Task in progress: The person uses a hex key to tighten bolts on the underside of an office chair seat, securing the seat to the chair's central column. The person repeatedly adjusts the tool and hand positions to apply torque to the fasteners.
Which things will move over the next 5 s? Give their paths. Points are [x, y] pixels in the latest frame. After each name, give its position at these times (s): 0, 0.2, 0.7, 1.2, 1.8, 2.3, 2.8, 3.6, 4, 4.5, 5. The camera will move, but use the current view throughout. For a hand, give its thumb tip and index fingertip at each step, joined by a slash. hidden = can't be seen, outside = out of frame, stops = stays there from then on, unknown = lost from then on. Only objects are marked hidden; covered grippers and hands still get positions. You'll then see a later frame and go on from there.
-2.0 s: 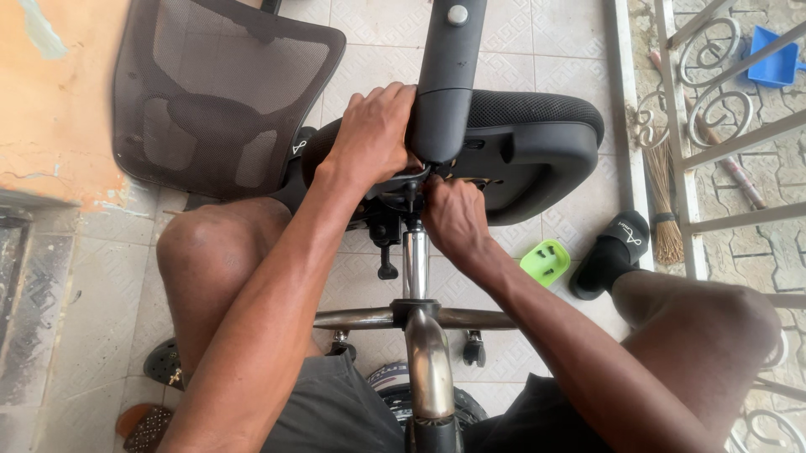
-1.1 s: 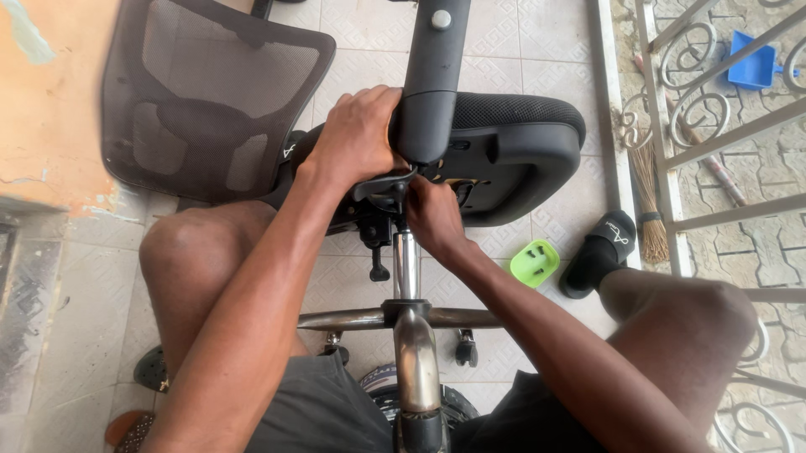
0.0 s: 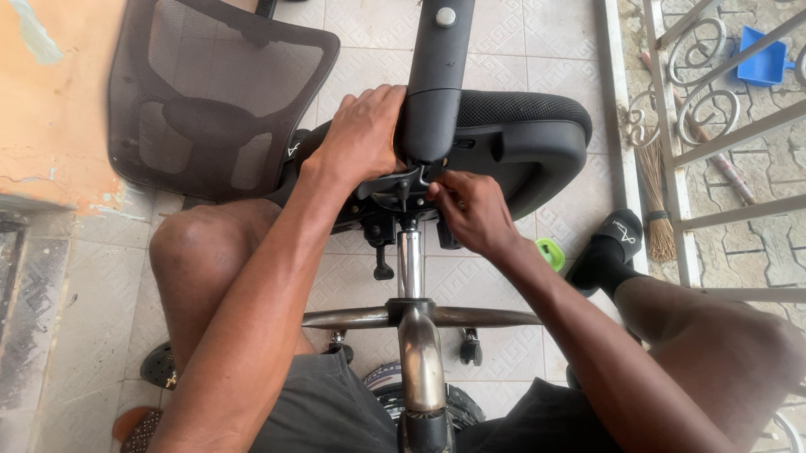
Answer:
left hand: [401, 156]/[401, 95] [411, 160]/[399, 96] [416, 170]/[398, 101] [399, 153]/[397, 97] [397, 139]/[399, 100] [417, 137]/[400, 109] [417, 146]/[401, 111] [418, 159]/[404, 101] [408, 145]/[406, 104] [414, 166]/[406, 94] [406, 166]/[403, 95]
right hand: [431, 186]/[436, 196] [436, 186]/[438, 196] [430, 171]/[435, 183] [424, 172]/[436, 169] [433, 167]/[438, 161] [426, 173]/[420, 189] [416, 175]/[407, 197] [428, 186]/[429, 190] [417, 184]/[418, 194] [424, 180]/[433, 189] [430, 178]/[421, 172]

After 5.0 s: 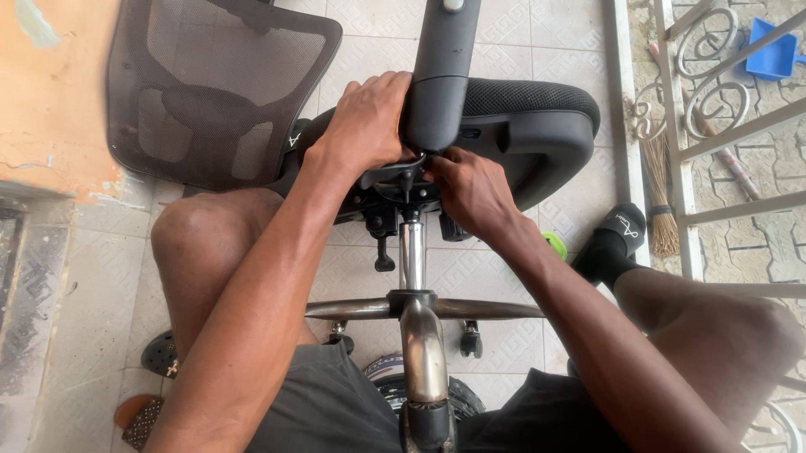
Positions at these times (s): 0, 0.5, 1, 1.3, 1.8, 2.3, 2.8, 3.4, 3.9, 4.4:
metal L-shaped hex key: [428, 156] hidden hidden hidden [439, 155] [447, 148] [446, 153] [447, 152] [440, 161] [436, 165]
left hand: [410, 157]/[407, 84] [409, 144]/[404, 90] [404, 151]/[404, 89] [394, 139]/[404, 86] [394, 137]/[403, 83] [395, 136]/[402, 91] [385, 129]/[402, 87] [391, 136]/[403, 91] [410, 151]/[404, 92] [416, 160]/[400, 94]
right hand: [434, 169]/[425, 164] [433, 166]/[429, 161] [432, 165]/[430, 159] [429, 163]/[431, 161] [423, 167]/[449, 150] [426, 157]/[456, 139] [438, 162]/[460, 145] [421, 165]/[456, 146] [453, 154]/[457, 152] [450, 158]/[454, 157]

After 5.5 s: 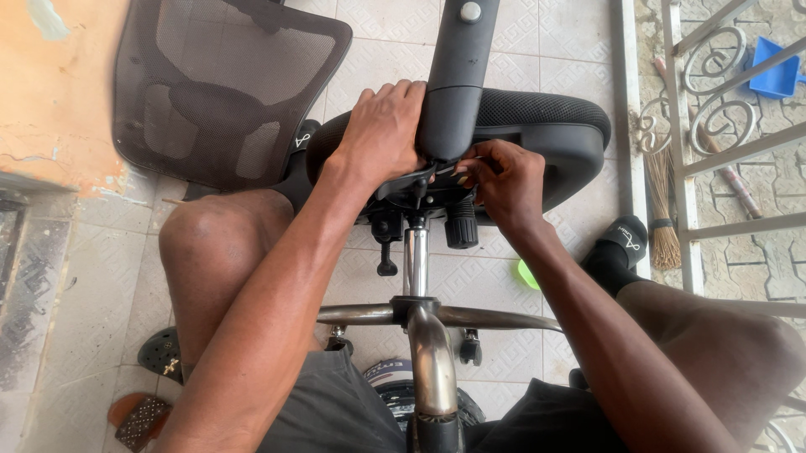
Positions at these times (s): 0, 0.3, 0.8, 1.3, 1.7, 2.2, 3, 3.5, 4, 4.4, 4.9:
left hand: [419, 159]/[415, 96] [399, 138]/[417, 90] [403, 142]/[415, 90] [410, 138]/[417, 94] [412, 144]/[418, 89] [427, 159]/[418, 91] [421, 150]/[417, 94] [415, 146]/[418, 92] [427, 163]/[416, 85] [443, 166]/[422, 74] [433, 159]/[421, 82]
right hand: [462, 160]/[464, 162] [455, 157]/[467, 158] [460, 153]/[469, 150] [462, 151]/[476, 156] [458, 151]/[476, 154] [456, 155]/[470, 151] [459, 157]/[476, 160] [457, 162]/[475, 168] [466, 174]/[474, 176] [469, 175]/[470, 180] [456, 168]/[465, 161]

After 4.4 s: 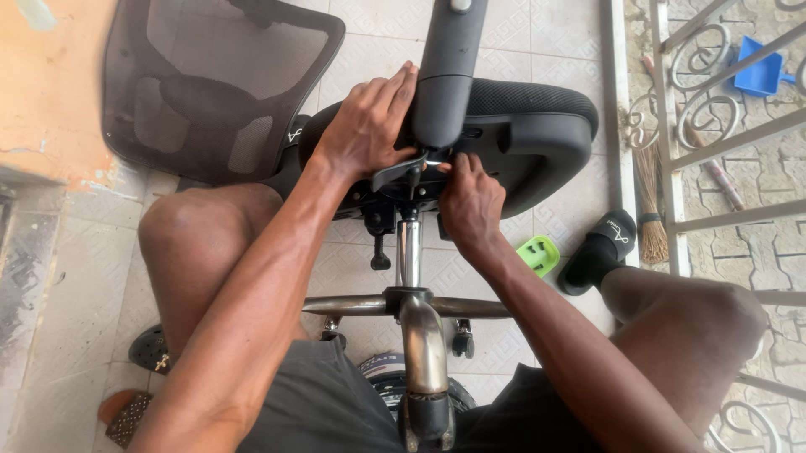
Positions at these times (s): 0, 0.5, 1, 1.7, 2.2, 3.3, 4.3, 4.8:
metal L-shaped hex key: [436, 164] [441, 154] [448, 191] [454, 225] hidden hidden [428, 177] [427, 168]
left hand: [431, 158]/[410, 66] [421, 152]/[408, 74] [428, 132]/[416, 69] [401, 239]/[395, 243] [461, 212]/[441, 218] [489, 246]/[482, 242] [385, 158]/[393, 160] [382, 193]/[388, 194]
right hand: [457, 168]/[458, 172] [443, 159]/[452, 152] [434, 204]/[428, 204] [471, 217]/[470, 215] [494, 206]/[495, 201] [481, 253]/[479, 242] [436, 185]/[435, 181] [441, 171]/[438, 168]

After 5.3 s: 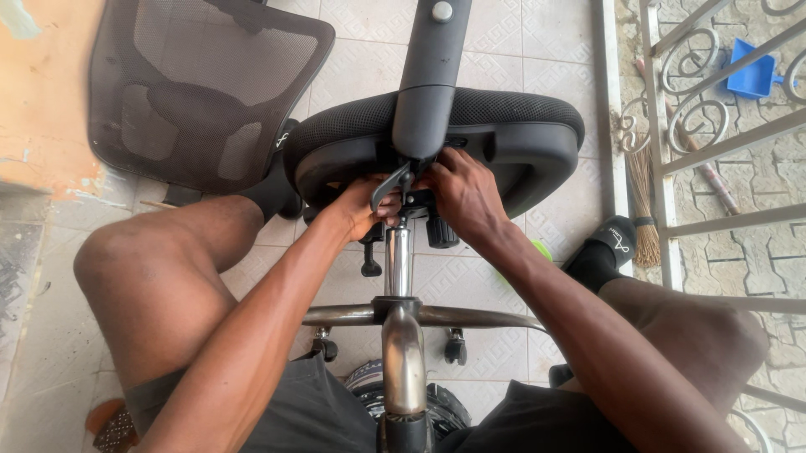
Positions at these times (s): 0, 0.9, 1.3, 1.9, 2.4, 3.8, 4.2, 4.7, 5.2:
left hand: [396, 177]/[404, 190] [409, 172]/[411, 188] [403, 170]/[412, 185] [391, 176]/[399, 185] [404, 172]/[406, 186] [394, 177]/[406, 185] [414, 177]/[409, 185] [417, 180]/[407, 189] [419, 185]/[406, 189]
right hand: [424, 178]/[427, 171] [433, 174]/[453, 168] [435, 188]/[441, 169] [432, 194]/[431, 184] [422, 185]/[427, 195] [431, 191]/[425, 202] [435, 192]/[430, 203] [443, 189]/[435, 204] [430, 193]/[424, 194]

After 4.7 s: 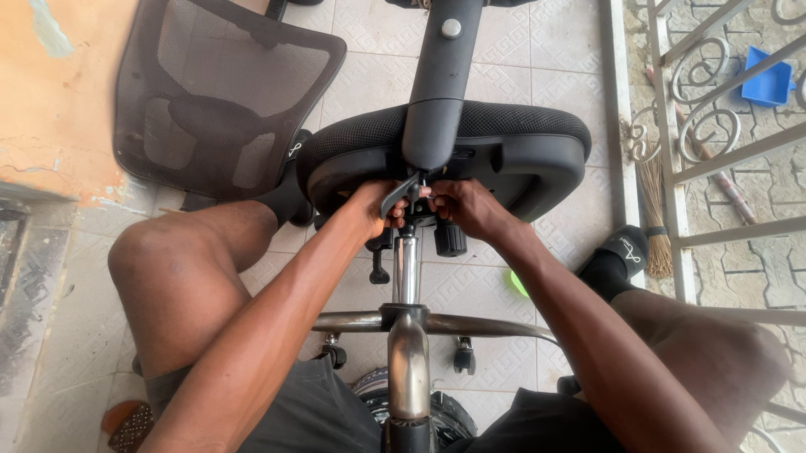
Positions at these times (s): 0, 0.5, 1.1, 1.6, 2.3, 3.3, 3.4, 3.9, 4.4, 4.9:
metal L-shaped hex key: [422, 187] [423, 192] [437, 198] [436, 209] [431, 187] [437, 183] [436, 183] [432, 178] [448, 171] [437, 176]
left hand: [424, 188]/[414, 196] [426, 193]/[413, 197] [431, 190]/[413, 196] [428, 199]/[414, 200] [405, 171]/[410, 197] [410, 212]/[407, 185] [414, 211]/[408, 185] [429, 189]/[401, 189] [430, 187]/[403, 194] [419, 188]/[401, 195]
right hand: [449, 197]/[442, 212] [437, 201]/[431, 202] [459, 200]/[444, 192] [447, 211]/[442, 220] [441, 184]/[443, 180] [449, 176]/[454, 177] [452, 176]/[453, 175] [446, 176]/[445, 170] [441, 171]/[459, 175] [433, 182]/[437, 178]

